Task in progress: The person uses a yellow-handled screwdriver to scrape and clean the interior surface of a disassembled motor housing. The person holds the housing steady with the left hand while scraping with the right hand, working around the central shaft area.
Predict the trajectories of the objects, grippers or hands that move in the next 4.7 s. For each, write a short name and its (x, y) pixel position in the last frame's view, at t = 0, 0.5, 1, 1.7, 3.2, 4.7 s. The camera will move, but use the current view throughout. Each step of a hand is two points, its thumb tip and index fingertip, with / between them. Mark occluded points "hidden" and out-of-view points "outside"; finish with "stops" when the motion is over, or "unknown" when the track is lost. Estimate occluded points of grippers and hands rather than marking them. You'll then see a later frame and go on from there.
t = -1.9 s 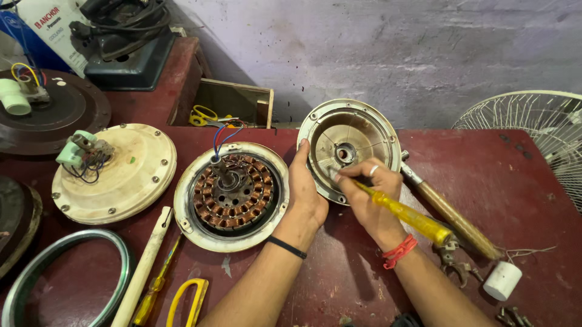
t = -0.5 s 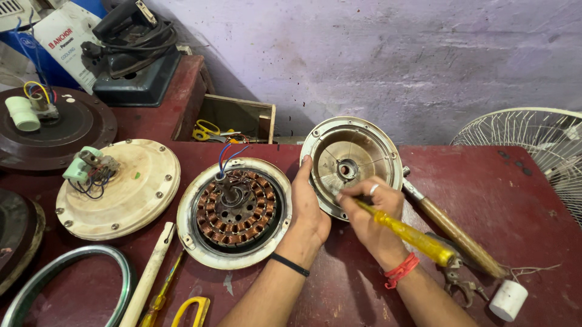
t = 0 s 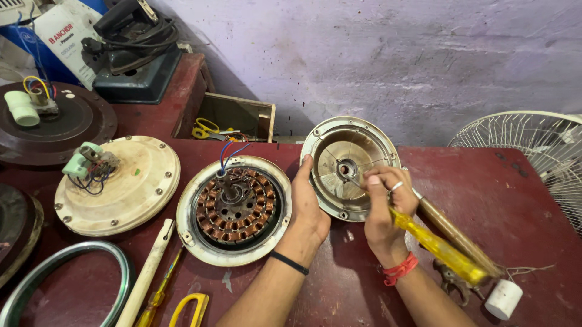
large yellow-handled screwdriver: (416, 232) (365, 228) (362, 306) (362, 306) (362, 306) (454, 222)
dark grey cloth rag: outside outside outside (351, 249) (336, 313) (336, 313)
right hand: (374, 179)/(366, 183) (355, 255)/(375, 272) outside (334, 189)/(325, 174) outside/(380, 316) (490, 220)/(479, 213)

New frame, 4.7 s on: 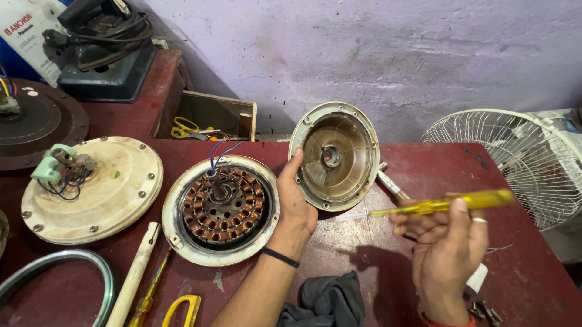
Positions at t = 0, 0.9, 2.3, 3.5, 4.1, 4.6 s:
large yellow-handled screwdriver: (427, 206) (389, 189) (394, 223) (384, 224) (397, 213) (384, 214)
left hand: (297, 151)/(310, 144) (300, 153)/(318, 145) (301, 161)/(313, 153) stops
right hand: (458, 202)/(448, 197) (354, 183)/(359, 179) (354, 193)/(357, 192) (345, 197)/(345, 195) (350, 190)/(349, 192) (345, 191)/(345, 191)

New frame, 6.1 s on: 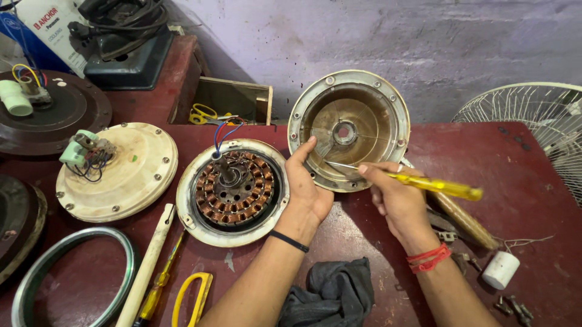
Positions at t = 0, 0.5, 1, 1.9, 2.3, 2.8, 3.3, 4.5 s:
large yellow-handled screwdriver: (409, 180) (413, 174) (421, 169) (415, 167) (426, 178) (395, 214) (403, 215) (396, 217)
left hand: (312, 138)/(330, 132) (313, 139)/(330, 132) (315, 140)/(330, 132) (312, 138)/(330, 132) (312, 139)/(327, 134) (317, 151)/(325, 138) stops
right hand: (366, 170)/(368, 175) (371, 169)/(370, 172) (377, 165)/(376, 170) (366, 163)/(362, 165) (372, 164)/(371, 167) (362, 175)/(364, 170) stops

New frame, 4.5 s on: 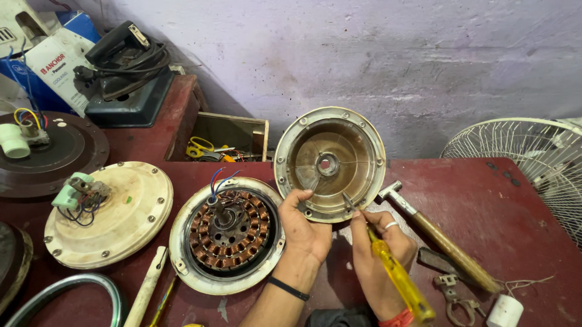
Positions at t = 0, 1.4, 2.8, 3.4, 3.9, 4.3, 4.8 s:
large yellow-handled screwdriver: (386, 259) (385, 256) (383, 255) (387, 252) (389, 250) (377, 250) (381, 249)
left hand: (306, 190)/(315, 181) (319, 202)/(319, 191) (320, 204)/(315, 197) (319, 205)/(315, 197) (320, 203)/(317, 196) stops

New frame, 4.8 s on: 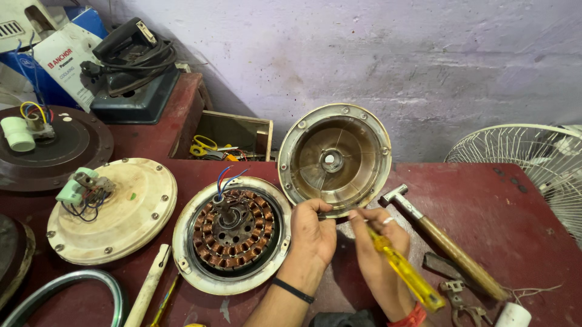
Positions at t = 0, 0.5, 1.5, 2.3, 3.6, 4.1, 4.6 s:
round metal motor housing cover: (334, 161) (334, 160) (332, 161) (332, 162) (335, 145) (344, 155) (349, 166)
large yellow-handled screwdriver: (389, 253) (392, 253) (384, 257) (381, 261) (398, 236) (393, 266) (410, 287)
left hand: (326, 201)/(321, 196) (327, 202)/(320, 197) (326, 203)/(324, 195) (326, 204)/(322, 197) (325, 184)/(328, 179) (330, 196)/(338, 189) (279, 194)/(323, 175)
right hand: (355, 214)/(354, 215) (355, 213)/(355, 212) (355, 215)/(354, 217) (352, 219)/(353, 221) (353, 197)/(356, 194) (359, 215)/(359, 215) (369, 228)/(368, 235)

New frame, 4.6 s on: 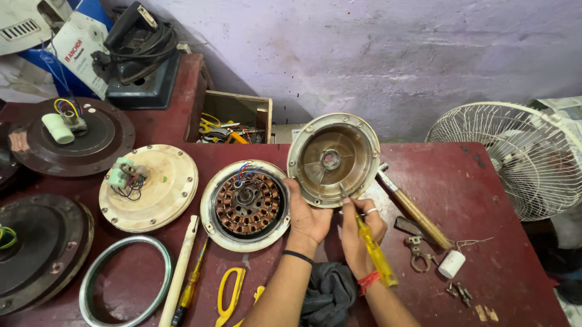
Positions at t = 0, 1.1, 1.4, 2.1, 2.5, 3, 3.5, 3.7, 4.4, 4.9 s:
large yellow-handled screwdriver: (366, 236) (372, 243) (369, 246) (366, 249) (371, 251) (372, 248) (366, 247) (364, 251) (370, 250) (375, 246)
left hand: (286, 180)/(315, 164) (313, 182)/(325, 169) (314, 187)/(327, 171) stops
right hand: (344, 202)/(344, 206) (351, 206)/(350, 210) (349, 208)/(349, 209) (350, 209)/(353, 212) (348, 214)/(351, 214) (352, 210)/(353, 213) (352, 208)/(350, 210) (348, 211)/(349, 212) stops

